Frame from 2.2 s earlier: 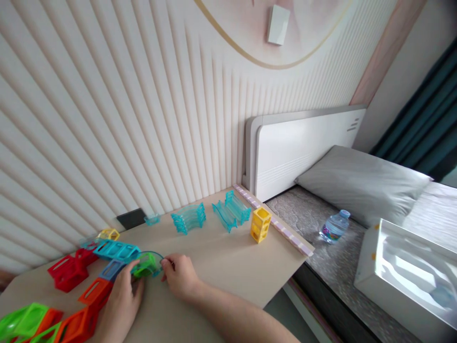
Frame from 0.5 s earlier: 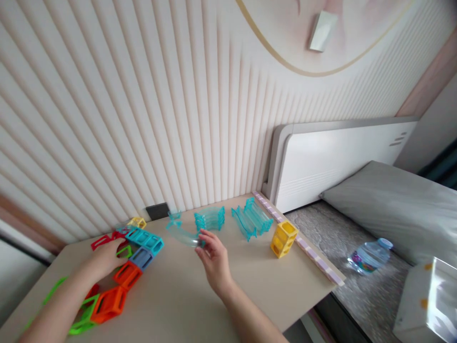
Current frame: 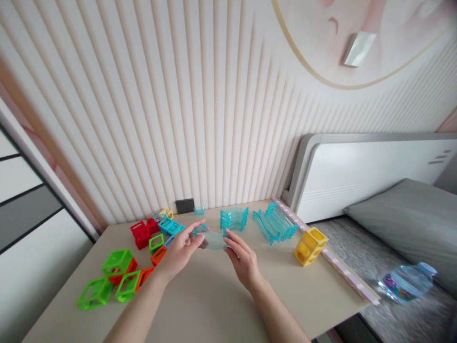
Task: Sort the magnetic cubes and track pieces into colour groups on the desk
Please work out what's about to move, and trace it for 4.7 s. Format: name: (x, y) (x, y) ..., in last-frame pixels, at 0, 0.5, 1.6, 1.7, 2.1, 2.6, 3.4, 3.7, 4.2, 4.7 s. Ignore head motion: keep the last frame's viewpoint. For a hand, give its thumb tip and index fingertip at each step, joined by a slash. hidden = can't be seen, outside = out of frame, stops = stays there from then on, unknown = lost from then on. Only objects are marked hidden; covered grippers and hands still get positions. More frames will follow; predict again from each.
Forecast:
clear teal curved track piece: (212, 239) (225, 223) (236, 227) (236, 222) (231, 206) (236, 205) stops
left hand: (204, 230)/(204, 219) (221, 221)/(218, 213) (225, 223)/(227, 211) (225, 225)/(227, 213) (226, 214)/(222, 205) (231, 211)/(228, 204) (230, 211)/(227, 203) (228, 211)/(226, 203) stops
right hand: (228, 246)/(223, 236) (240, 233)/(244, 220) (243, 242)/(238, 222) (245, 237)/(239, 220) (244, 210)/(242, 200) (246, 208)/(246, 197) (245, 209)/(246, 198) (245, 209)/(246, 198) stops

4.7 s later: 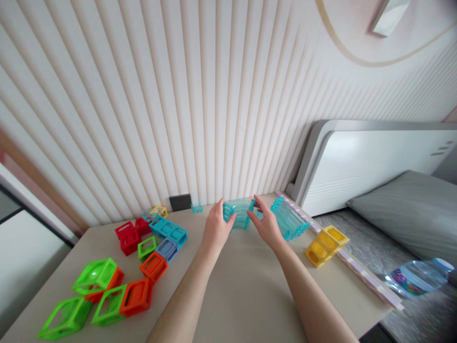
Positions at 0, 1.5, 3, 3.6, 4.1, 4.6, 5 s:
small clear teal square ring piece: (146, 216) (146, 216) (159, 205) (171, 261) (198, 278) stops
small clear teal square ring piece: (197, 209) (197, 209) (197, 209) (197, 209) (194, 206) (200, 228) (199, 273)
left hand: (232, 213)/(226, 198) (219, 221)/(214, 205) (157, 266)/(161, 249) (174, 267)/(159, 242) (195, 291)/(192, 252) (200, 295)/(191, 249) (200, 292)/(189, 249)
right hand: (249, 210)/(253, 195) (259, 223)/(254, 219) (159, 205)/(160, 204) (154, 256)/(170, 262) (193, 210)/(190, 201) (200, 224)/(199, 216) (196, 269)/(193, 267)

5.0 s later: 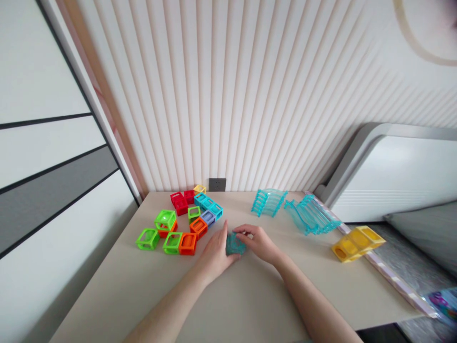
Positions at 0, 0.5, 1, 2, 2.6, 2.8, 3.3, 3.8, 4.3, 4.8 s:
clear teal curved track piece: (272, 193) (272, 193) (272, 193) (272, 193) (272, 193) (272, 193) (270, 193) (271, 189) (274, 185) (280, 182)
stack of clear teal curved tracks: (268, 204) (268, 204) (268, 204) (268, 204) (268, 204) (268, 204) (267, 204) (269, 200) (272, 194) (277, 192)
small clear teal square ring piece: (235, 247) (235, 246) (234, 246) (234, 245) (254, 244) stops
small clear teal square ring piece: (236, 240) (235, 241) (234, 242) (234, 241) (255, 240) stops
left hand: (235, 255)/(228, 221) (235, 258)/(231, 222) (231, 255)/(232, 227) (229, 250)/(231, 225) (239, 224)/(239, 210) (252, 218)/(247, 204) (258, 213)/(255, 209) (260, 209)/(257, 206) (264, 204)/(261, 201) (269, 200)/(266, 197)
right hand: (237, 235)/(232, 233) (236, 252)/(230, 230) (236, 258)/(229, 232) (237, 259)/(230, 232) (267, 240)/(262, 223) (281, 221)/(277, 221) (277, 215)/(276, 218) (277, 210)/(276, 215) (278, 214)/(275, 217) (276, 215)/(273, 216)

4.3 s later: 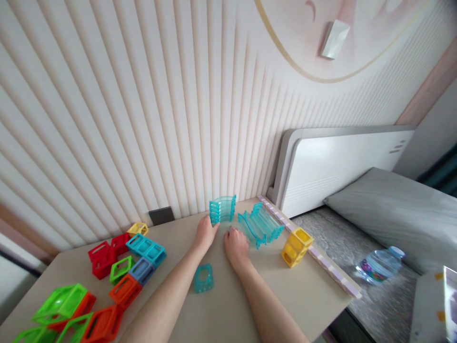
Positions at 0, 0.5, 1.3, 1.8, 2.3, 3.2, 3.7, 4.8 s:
clear teal curved track piece: (223, 201) (230, 196) (240, 191) stops
stack of clear teal curved tracks: (223, 212) (229, 206) (239, 201) stops
small clear teal square ring piece: (204, 280) (204, 280) (204, 280) (204, 280) (204, 280) (212, 245) (217, 222) (217, 212)
small clear teal square ring piece: (204, 276) (204, 276) (204, 276) (204, 276) (204, 276) (211, 242) (216, 219) (217, 209)
left hand: (217, 223)/(214, 221) (224, 217)/(220, 215) (234, 210)/(230, 209) (236, 210)/(232, 207) (213, 238)/(213, 225) (156, 326)/(169, 305) stops
right hand: (230, 232)/(229, 235) (229, 233)/(227, 235) (229, 234)/(226, 234) (229, 234)/(225, 234) (228, 234)/(225, 234) (211, 256)/(201, 232) (220, 228)/(210, 212) (217, 217)/(215, 208)

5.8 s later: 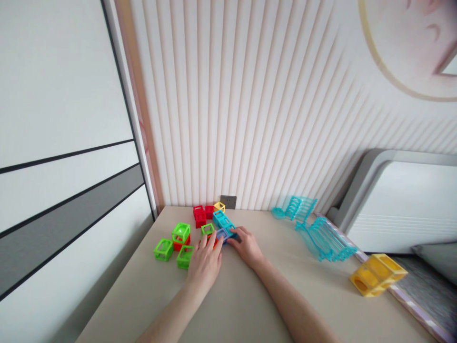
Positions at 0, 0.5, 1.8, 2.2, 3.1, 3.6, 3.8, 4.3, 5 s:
teal two-cube magnetic block: (222, 221) (227, 218) (235, 224) (246, 216) (276, 223) (264, 225) (253, 235) (249, 259) (250, 264)
teal magnetic cube: (232, 232) (241, 225) (250, 229) (258, 227) (262, 237) (259, 246) (249, 257) (282, 235) (267, 240)
yellow magnetic cube: (219, 207) (216, 206) hidden (223, 225) (256, 258) (253, 243) stops
left hand: (216, 251)/(224, 237) (213, 250)/(221, 243) (226, 232)/(226, 215) (218, 230)/(226, 217) (245, 262)/(252, 249) (252, 257)/(246, 232) (251, 258)/(243, 232) (250, 259)/(249, 242) (252, 261)/(252, 244)
right hand: (229, 238)/(228, 231) (240, 232)/(239, 227) (256, 223)/(250, 226) (263, 219)/(258, 222) (267, 237)/(267, 231) (264, 242)/(259, 232) (256, 256)/(251, 239) (280, 235)/(272, 230) (270, 239)/(266, 225)

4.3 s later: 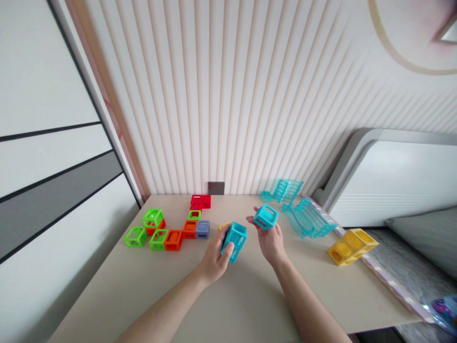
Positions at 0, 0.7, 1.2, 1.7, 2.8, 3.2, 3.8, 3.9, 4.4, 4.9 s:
teal magnetic cube: (266, 217) (251, 223) (252, 219) (248, 220) (244, 224) (247, 223) (242, 219) (243, 220) (234, 222) (233, 222)
left hand: (233, 242)/(234, 225) (234, 243)/(236, 227) (231, 236)/(235, 224) (234, 242)/(230, 223) (230, 238)/(238, 229) (234, 241)/(236, 226) (237, 244)/(234, 222) (237, 245)/(235, 222) (230, 235)/(232, 220) (227, 232)/(231, 224)
right hand: (263, 218)/(256, 213) (254, 222)/(251, 209) (254, 221)/(257, 203) (251, 232)/(253, 210) (251, 224)/(245, 209) (256, 223)/(246, 208) (247, 226)/(238, 220) (247, 227)/(238, 221) (238, 231)/(234, 220) (236, 229)/(230, 219)

